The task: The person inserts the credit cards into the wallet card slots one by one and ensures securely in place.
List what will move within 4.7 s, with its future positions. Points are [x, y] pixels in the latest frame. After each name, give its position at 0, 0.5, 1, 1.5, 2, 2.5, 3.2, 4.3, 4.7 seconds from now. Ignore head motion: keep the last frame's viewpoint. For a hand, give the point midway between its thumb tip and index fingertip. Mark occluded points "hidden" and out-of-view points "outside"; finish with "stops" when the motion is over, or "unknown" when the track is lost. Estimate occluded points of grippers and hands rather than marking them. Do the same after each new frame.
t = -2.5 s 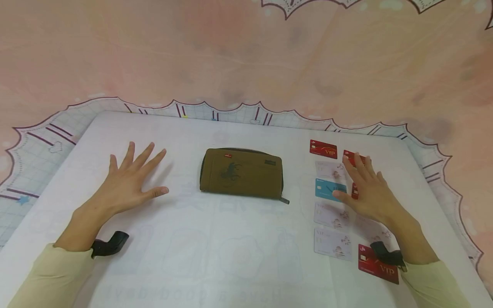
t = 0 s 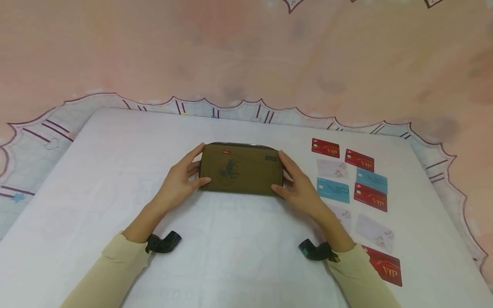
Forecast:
olive green zip wallet: [240, 169] [234, 162] [233, 165] [232, 167] [231, 168] [231, 171] [230, 178] [230, 184] [230, 182]
left hand: [202, 162] [191, 154] [186, 155] [183, 159] [185, 165] [194, 165] stops
right hand: [270, 169] [264, 159] [261, 160] [259, 171] [263, 176] [263, 179] [263, 177] [311, 142] [333, 138]

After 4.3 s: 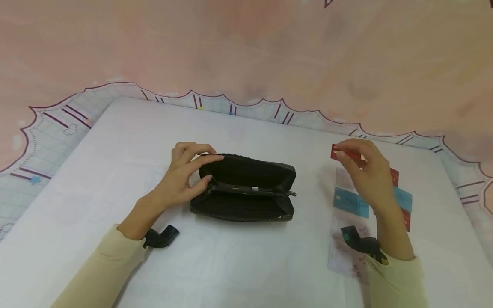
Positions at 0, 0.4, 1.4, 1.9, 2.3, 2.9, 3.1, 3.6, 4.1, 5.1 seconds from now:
red VIP card: [346, 155] [346, 155] [346, 155] [346, 155] [346, 155] [346, 154] [346, 154] [349, 154] [349, 154] [340, 136]
right hand: [334, 150] [358, 146] [388, 148] [378, 160] [360, 151] [346, 154] [346, 154] [347, 154] [355, 151] [351, 134]

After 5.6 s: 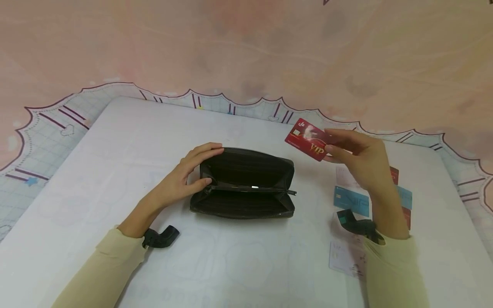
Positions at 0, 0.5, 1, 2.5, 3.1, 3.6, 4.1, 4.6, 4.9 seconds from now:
red VIP card: [307, 139] [297, 143] [291, 145] [250, 149] [251, 151] [260, 144] [270, 139] [255, 148] [251, 151]
left hand: [212, 165] [211, 168] [210, 168] [211, 170] [213, 166] [212, 167] [214, 172] [211, 187] [219, 192]
right hand: [323, 136] [312, 139] [306, 142] [261, 148] [261, 147] [272, 142] [284, 136] [268, 145] [261, 148]

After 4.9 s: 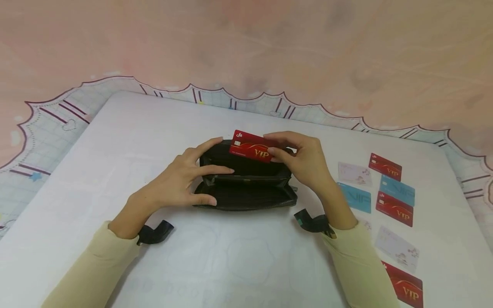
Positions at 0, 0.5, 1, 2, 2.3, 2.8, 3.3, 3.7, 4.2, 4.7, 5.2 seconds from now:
red VIP card: [252, 147] [252, 147] [252, 147] [242, 151] [240, 152] [238, 153] [234, 156] [232, 156] [227, 157] stops
left hand: [220, 188] [217, 191] [215, 173] [212, 160] [213, 152] [213, 158] stops
right hand: [262, 144] [262, 144] [262, 145] [251, 146] [249, 147] [246, 150] [242, 151] [238, 150] [230, 152] stops

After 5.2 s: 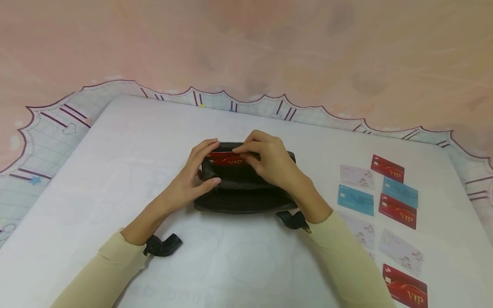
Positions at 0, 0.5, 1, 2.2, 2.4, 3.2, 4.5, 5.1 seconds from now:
right hand: [233, 154] [233, 158] [234, 163] [234, 165] [234, 165] [236, 164] [354, 177] [357, 198]

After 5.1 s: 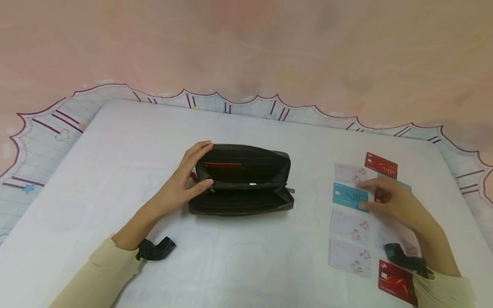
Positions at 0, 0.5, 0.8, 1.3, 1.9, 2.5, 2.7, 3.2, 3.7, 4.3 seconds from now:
blue VIP card: [350, 197] [350, 197] [351, 196] [351, 197] [358, 198] [358, 197] [357, 196] [356, 187] [341, 164] [307, 154]
right hand: [352, 195] [351, 199] [351, 199] [352, 199] [360, 196] [361, 193] [361, 192] [363, 184] [352, 162] [318, 153]

